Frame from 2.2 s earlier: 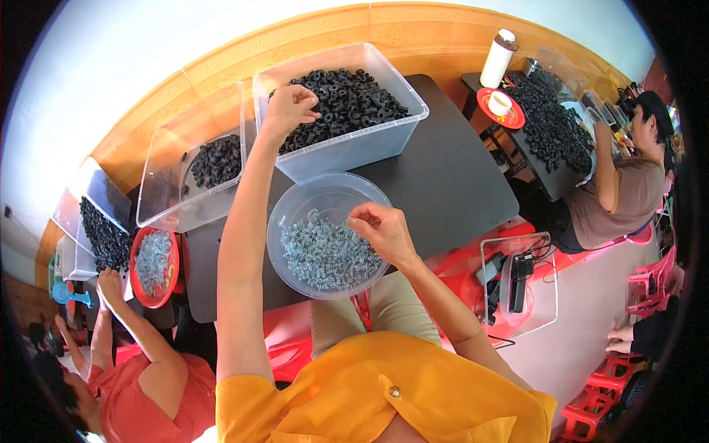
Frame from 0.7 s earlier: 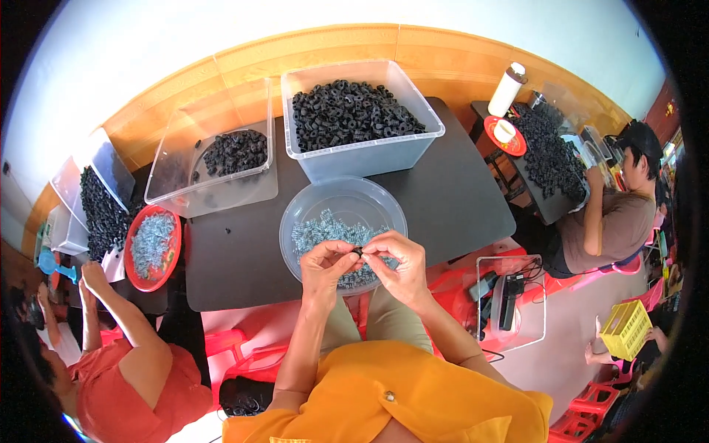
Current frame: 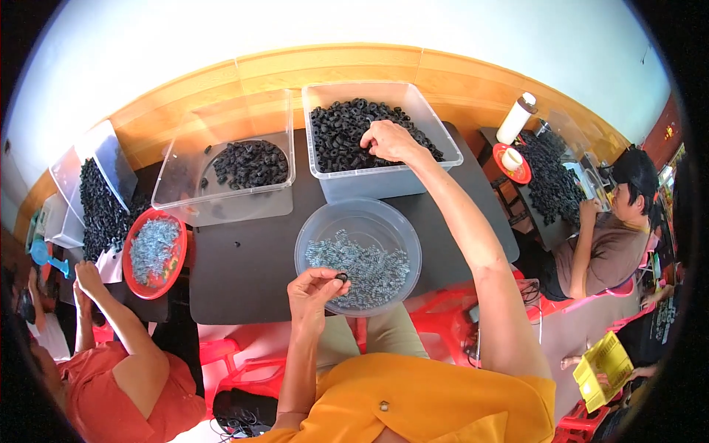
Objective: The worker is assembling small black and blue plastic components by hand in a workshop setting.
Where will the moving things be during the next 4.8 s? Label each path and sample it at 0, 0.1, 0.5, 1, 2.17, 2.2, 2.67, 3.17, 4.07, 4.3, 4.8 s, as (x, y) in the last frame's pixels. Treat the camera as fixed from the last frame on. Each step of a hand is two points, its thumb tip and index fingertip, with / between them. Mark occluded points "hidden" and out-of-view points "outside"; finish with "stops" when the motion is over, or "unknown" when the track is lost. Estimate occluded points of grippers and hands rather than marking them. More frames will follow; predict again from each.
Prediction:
black plastic ring: (342, 277) (341, 277) (343, 280) (363, 282) (378, 287) (378, 286) (379, 282) (373, 278) hidden hidden hidden
small black plastic cap: hidden hidden hidden (385, 268) (382, 287) (382, 287) (382, 282) (375, 277) hidden hidden hidden
left hand: (339, 281)/(334, 274) (336, 280)/(332, 274) (338, 284)/(334, 277) (361, 289)/(357, 277) (376, 290)/(374, 283) (376, 289)/(374, 283) (376, 285)/(374, 278) (362, 280)/(362, 273) (358, 145)/(360, 137) (370, 141)/(372, 131) (369, 133)/(373, 125)
right hand: (379, 148)/(367, 147) (377, 150)/(367, 147) (369, 153)/(367, 149) (393, 262)/(386, 258) (390, 292)/(392, 284) (388, 294)/(392, 283) (383, 292)/(388, 279) (373, 293)/(384, 273) (378, 261)/(380, 258) stops

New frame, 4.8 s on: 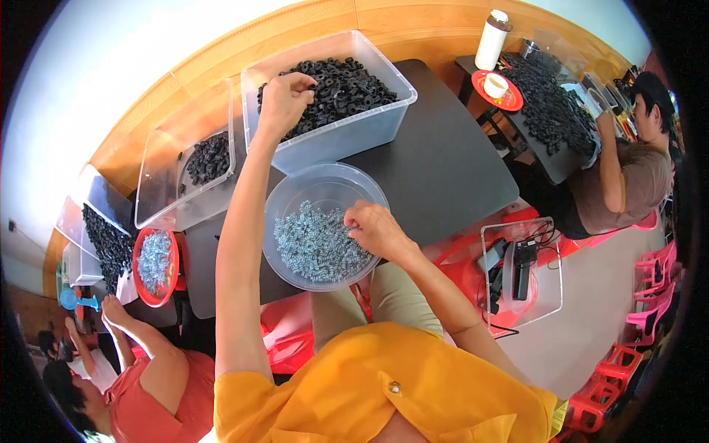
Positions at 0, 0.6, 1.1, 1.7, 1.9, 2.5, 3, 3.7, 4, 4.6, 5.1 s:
black plastic ring: (311, 89) (317, 240) (328, 242) (321, 244) (317, 246) (317, 249) (325, 252) (340, 264) (340, 257) hidden hidden
small black plastic cap: hidden hidden hidden hidden hidden (330, 72) (330, 249) (343, 261) (343, 257) hidden hidden
left hand: (309, 96)/(312, 86) (314, 246)/(315, 234) (326, 249)/(326, 237) (319, 250)/(320, 239) (316, 252)/(315, 240) (314, 255)/(315, 243) (323, 260)/(322, 247) (338, 268)/(338, 256) (339, 262)/(341, 252) (338, 256)/(340, 249) (341, 264)/(342, 257)
right hand: (351, 229)/(352, 222) (333, 234)/(329, 228) (334, 241)/(331, 234) (342, 166)/(342, 164) (346, 85)/(346, 84) (332, 75)/(331, 73) (338, 247)/(328, 240) (351, 257)/(342, 255) (350, 254)/(343, 253) (349, 265)/(329, 250) (347, 269)/(330, 255)

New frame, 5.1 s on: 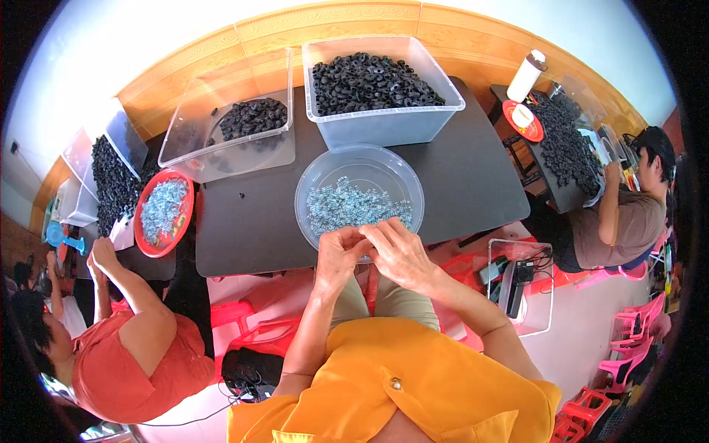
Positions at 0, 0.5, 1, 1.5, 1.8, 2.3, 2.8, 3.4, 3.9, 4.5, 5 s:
black plastic ring: hidden hidden hidden hidden (387, 94) (332, 208) (335, 221) (352, 220) (357, 225) (348, 214) (335, 214)
small blue plastic insert: hidden hidden hidden hidden hidden hidden hidden (372, 203) (363, 222) hidden hidden
left hand: (369, 240)/(371, 235) (272, 161)/(271, 156) (310, 83)/(308, 71) (401, 96)/(404, 90) (380, 100)/(384, 93) (327, 212)/(334, 197) (336, 222)/(335, 212) (350, 226)/(349, 213) (355, 232)/(356, 221) (348, 222)/(345, 210) (335, 222)/(332, 210)
right hand: (376, 246)/(366, 227) (383, 229)/(394, 200) (421, 222)/(422, 217) (420, 222)/(421, 218) (402, 199)/(400, 194) (385, 193)/(385, 192) (387, 196)/(383, 191) (377, 205)/(374, 201) (369, 223)/(372, 216) (396, 108)/(397, 108) (389, 96)/(381, 95)

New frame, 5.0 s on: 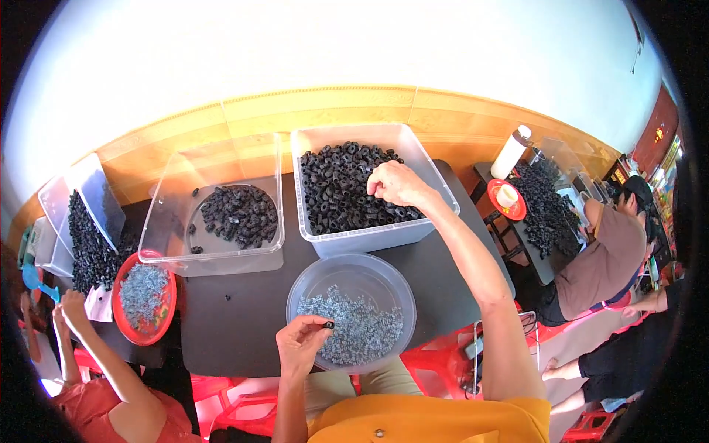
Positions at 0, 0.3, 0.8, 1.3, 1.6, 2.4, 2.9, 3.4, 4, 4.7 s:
black plastic ring: (329, 324) (328, 322) (327, 321) (328, 327) (337, 330) (365, 344) (360, 345) hidden hidden hidden
small black plastic cap: hidden hidden hidden (365, 189) (374, 258) (372, 345) (365, 344) hidden hidden hidden
left hand: (329, 331)/(326, 320) (328, 330)/(324, 318) (327, 329)/(325, 317) (327, 333)/(324, 322) (337, 337)/(332, 326) (364, 350)/(362, 339) (359, 348)/(359, 339) (357, 338)/(355, 332) (346, 326)/(343, 320) (228, 207)/(219, 195)
right hand: (382, 194)/(373, 193) (374, 188)/(373, 179) (376, 191)/(375, 189) (372, 186)/(371, 187) (391, 264)/(379, 260) (380, 345)/(374, 339) (375, 344)/(374, 341) (371, 347)/(364, 333) (355, 341)/(348, 317) (400, 332)/(403, 328)

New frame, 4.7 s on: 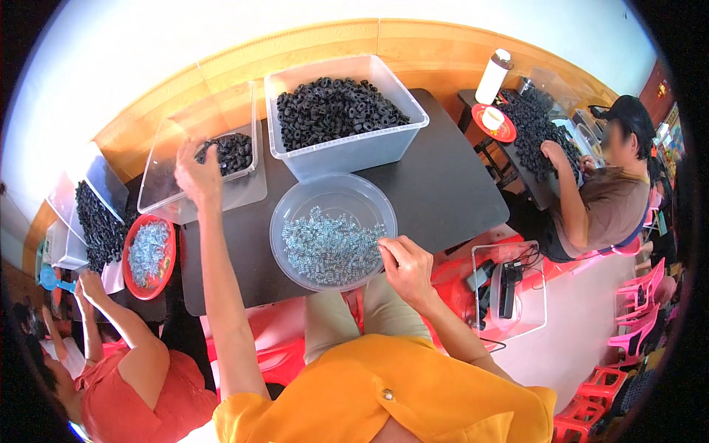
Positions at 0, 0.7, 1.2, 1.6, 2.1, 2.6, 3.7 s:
black plastic ring: hidden hidden (312, 123) (319, 226) (334, 241) (336, 248) (334, 253)
small blue plastic insert: hidden hidden hidden (348, 218) (339, 237) (338, 246) hidden
left hand: (211, 146)/(203, 138) (330, 131)/(338, 128) (308, 117)/(314, 113) (318, 231)/(318, 214) (333, 247)/(330, 236) (335, 254)/(333, 243) (335, 260)/(330, 248)
right hand: (382, 248)/(384, 243) (366, 225)/(364, 219) (354, 216)/(357, 213) (350, 221)/(352, 216) (350, 237)/(348, 236) (349, 245)/(345, 241) (363, 112)/(361, 113)

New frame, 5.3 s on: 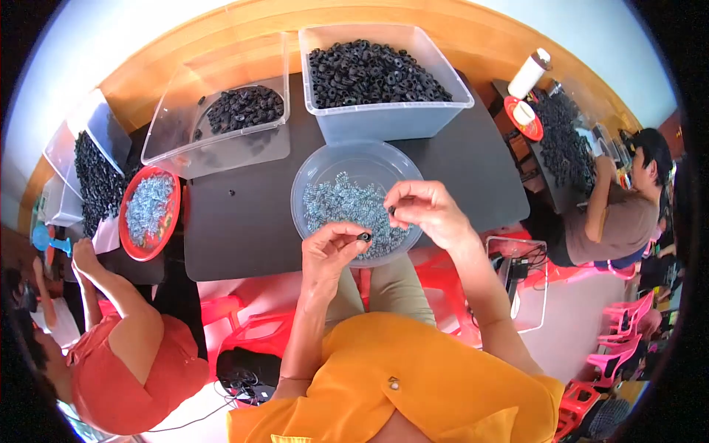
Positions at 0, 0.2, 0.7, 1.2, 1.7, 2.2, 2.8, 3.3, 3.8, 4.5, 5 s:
large clear bin full of black parts: (379, 84) (379, 84) (379, 84) (379, 84) (379, 84) (379, 84) (379, 84) (377, 84) (377, 87) (388, 73) (381, 72)
black plastic ring: (364, 237) (374, 243) (375, 246) (376, 243) hidden hidden hidden hidden hidden hidden hidden
small black plastic cap: (392, 209) (391, 238) (381, 246) (380, 242) hidden hidden hidden hidden hidden hidden hidden
left hand: (362, 244)/(357, 231) (371, 250)/(367, 238) (371, 253)/(368, 239) (373, 250)/(370, 241) (373, 231)/(369, 228) (357, 225)/(353, 223) (204, 91)/(191, 82) (302, 80)/(290, 78) (302, 84)/(295, 75) (327, 84)/(311, 61) (307, 229)/(291, 206)
right hand: (400, 204)/(387, 197) (401, 238)/(390, 232) (390, 244)/(385, 238) (389, 239)/(387, 237) (387, 240)/(382, 227) (367, 240)/(358, 225) (403, 225)/(407, 217) (450, 78)/(461, 76) (432, 81)/(427, 81) (452, 81)/(448, 77) (451, 80)/(446, 75)

